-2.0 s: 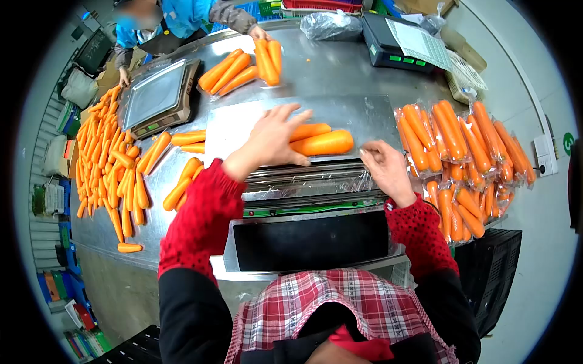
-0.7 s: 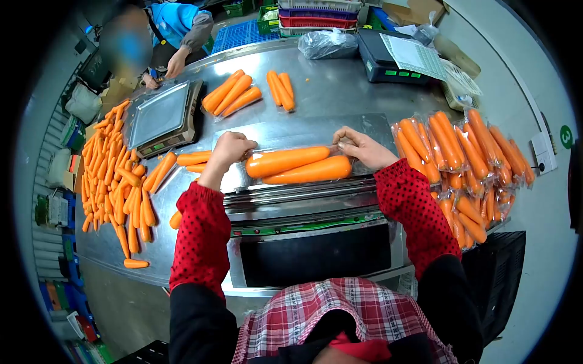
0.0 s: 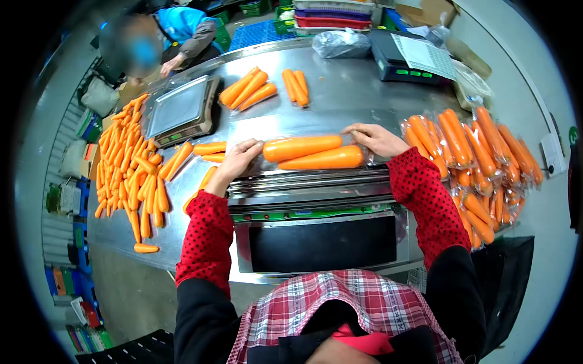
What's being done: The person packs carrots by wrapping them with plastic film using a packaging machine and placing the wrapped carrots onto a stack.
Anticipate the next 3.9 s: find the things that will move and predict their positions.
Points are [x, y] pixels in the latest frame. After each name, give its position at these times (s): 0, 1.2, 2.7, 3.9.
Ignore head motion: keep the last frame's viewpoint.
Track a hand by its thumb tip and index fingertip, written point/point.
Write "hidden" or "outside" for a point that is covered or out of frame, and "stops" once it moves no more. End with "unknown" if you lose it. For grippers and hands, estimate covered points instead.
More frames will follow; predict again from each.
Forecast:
pair of large carrots: [312, 153] [320, 235] [441, 138] [440, 141]
bunch of three carrots: [295, 87] [295, 87] [298, 85] [311, 147]
left hand: [261, 143]/[263, 152] [243, 235]/[247, 243] [309, 85]/[289, 82] [295, 158]/[294, 131]
right hand: [352, 133]/[343, 133] [386, 211]/[381, 221] [461, 170]/[455, 173] [334, 143]/[335, 125]

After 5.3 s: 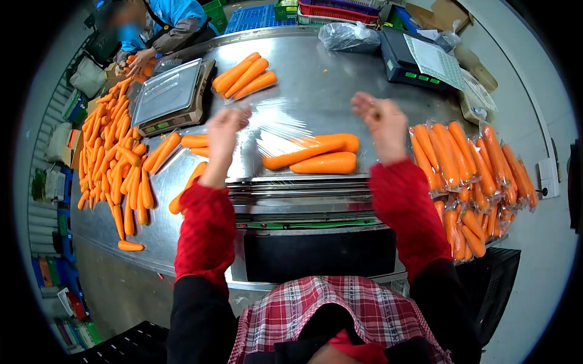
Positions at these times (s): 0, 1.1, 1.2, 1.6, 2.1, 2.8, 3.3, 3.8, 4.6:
bunch of three carrots: [314, 154] [329, 236] [325, 257] [317, 245] [325, 290] [377, 278] [461, 166] stops
left hand: [238, 107]/[247, 116] [261, 219]/[260, 208] [266, 245]/[266, 236] [255, 250]/[250, 245] [271, 287]/[272, 293] [356, 276]/[355, 274] [343, 257]/[342, 236] [341, 264]/[340, 238] [315, 241]/[311, 219]
right hand: [378, 99]/[368, 106] [395, 221]/[386, 217] [384, 244]/[375, 240] [381, 246]/[377, 243] [378, 280]/[374, 287] [424, 261]/[404, 253] [459, 215]/[442, 219] [404, 214]/[403, 217] [415, 218]/[414, 222]

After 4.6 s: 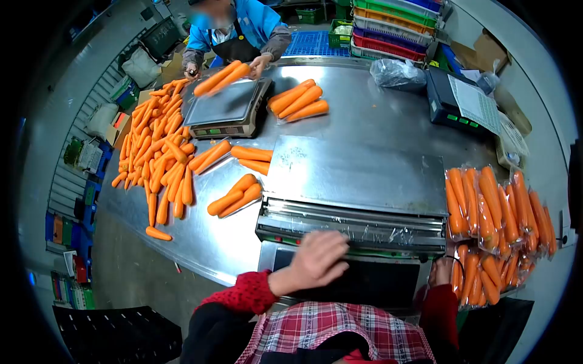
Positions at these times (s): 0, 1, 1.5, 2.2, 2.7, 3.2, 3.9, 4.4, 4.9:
bunch of three carrots: [222, 78] [377, 184] [368, 189] [363, 184] [360, 186] [345, 274] [329, 308] [348, 314] [506, 205]
left hand: [343, 262]/[344, 241] [353, 196]/[354, 165] [337, 184]/[328, 164] [280, 141]/[295, 153] [312, 168]/[308, 173] [295, 256]/[295, 260] [295, 310]/[291, 314] [361, 299]/[356, 304] [303, 107]/[287, 90]
right hand: [438, 259]/[437, 263] [402, 168]/[402, 158] [407, 173]/[404, 170] [456, 173]/[452, 184] [403, 174]/[396, 172] [400, 265]/[393, 264] [362, 312]/[357, 312] [406, 305]/[396, 298] [531, 229]/[527, 227]

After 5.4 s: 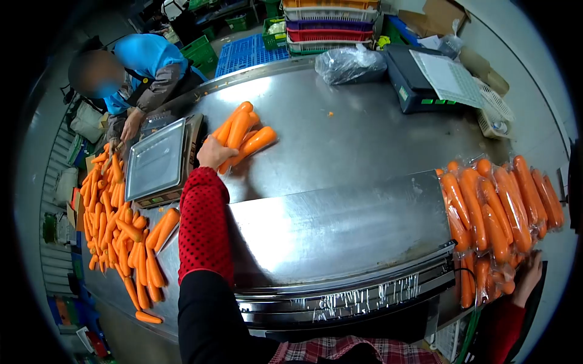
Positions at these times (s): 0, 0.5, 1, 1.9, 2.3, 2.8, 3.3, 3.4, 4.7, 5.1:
pair of long carrots: [233, 136] [332, 232] [334, 254] [336, 265] [352, 354] [346, 337] outside [354, 363] [459, 296] [453, 298]
pair of thick carrots: [254, 146] [254, 146] [254, 146] [254, 146] [254, 146] [254, 146] [254, 146] [254, 146] [253, 144] [273, 154]
left hand: [235, 152]/[215, 140] [315, 263]/[311, 213] [265, 309]/[246, 315] [267, 259]/[268, 261] [288, 356]/[283, 358] [281, 352]/[278, 353] outside outside [251, 160]/[234, 134] [268, 169]/[262, 148]
right hand: [541, 252]/[536, 248] [419, 235]/[423, 211] [414, 283]/[426, 280] [388, 239]/[380, 235] [405, 331]/[394, 325] [414, 320]/[410, 320] [415, 339]/[413, 344] [399, 347]/[396, 349] [476, 306]/[466, 299] [485, 305]/[480, 304]

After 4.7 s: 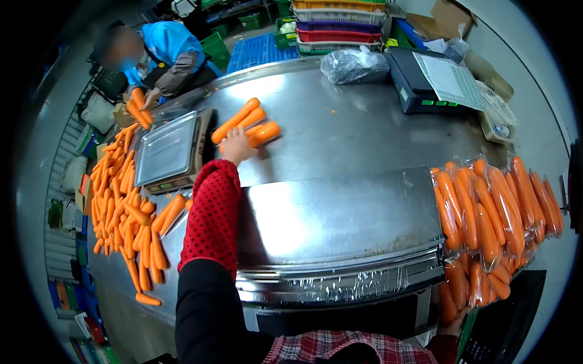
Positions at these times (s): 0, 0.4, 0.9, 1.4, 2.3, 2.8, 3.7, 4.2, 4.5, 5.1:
pair of thick carrots: [258, 136] [276, 147] [322, 180] [326, 240] [325, 240] [332, 336] [338, 354] [373, 360] [463, 302] [465, 289]
pair of carrots: hidden hidden hidden [151, 159] [151, 159] [151, 159] [151, 159] [151, 159] [257, 156] [264, 132]
left hand: [255, 152]/[241, 127] [271, 160]/[266, 141] [308, 203]/[316, 159] [262, 284]/[239, 283] [263, 221]/[261, 222] [263, 331]/[262, 332] [308, 360]/[307, 362] [374, 354]/[367, 351] [275, 170]/[257, 154] [276, 148]/[265, 122]
right hand: [469, 308]/[460, 301] [478, 309]/[473, 308] [464, 280]/[461, 271] [409, 266]/[422, 269] [371, 209]/[371, 203] [389, 317]/[384, 313] [370, 353]/[366, 346] [430, 335]/[411, 335] [484, 311]/[472, 299] [494, 302]/[500, 295]

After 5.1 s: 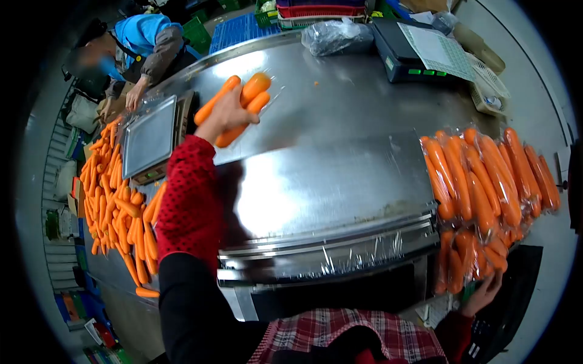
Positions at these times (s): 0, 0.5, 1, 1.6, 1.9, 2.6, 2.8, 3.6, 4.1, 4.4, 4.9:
pair of carrots: [244, 107] [307, 223] [300, 224] [309, 208] [323, 285] [323, 291] [323, 295] [360, 353] [470, 263] [467, 266] [467, 266]
pair of tapered carrots: [217, 100] [217, 100] [217, 100] [217, 100] [217, 100] [217, 100] [217, 100] [217, 100] [217, 100] [217, 100] [229, 94]
left hand: [257, 122]/[245, 97] [309, 234]/[292, 186] [206, 266]/[216, 284] [243, 210]/[247, 213] [247, 300]/[251, 300] [254, 298]/[260, 306] [257, 311]/[260, 322] outside/[343, 360] [359, 278]/[355, 274] [237, 122]/[220, 112] [228, 109]/[222, 90]
right hand: [492, 275]/[497, 268] [404, 237]/[409, 230] [422, 236]/[420, 252] [367, 189]/[357, 187] [392, 268]/[380, 268] [402, 283]/[399, 283] [402, 280]/[399, 283] [420, 339]/[411, 333] [492, 280]/[487, 269] [490, 283]/[480, 273] [490, 293]/[480, 295]

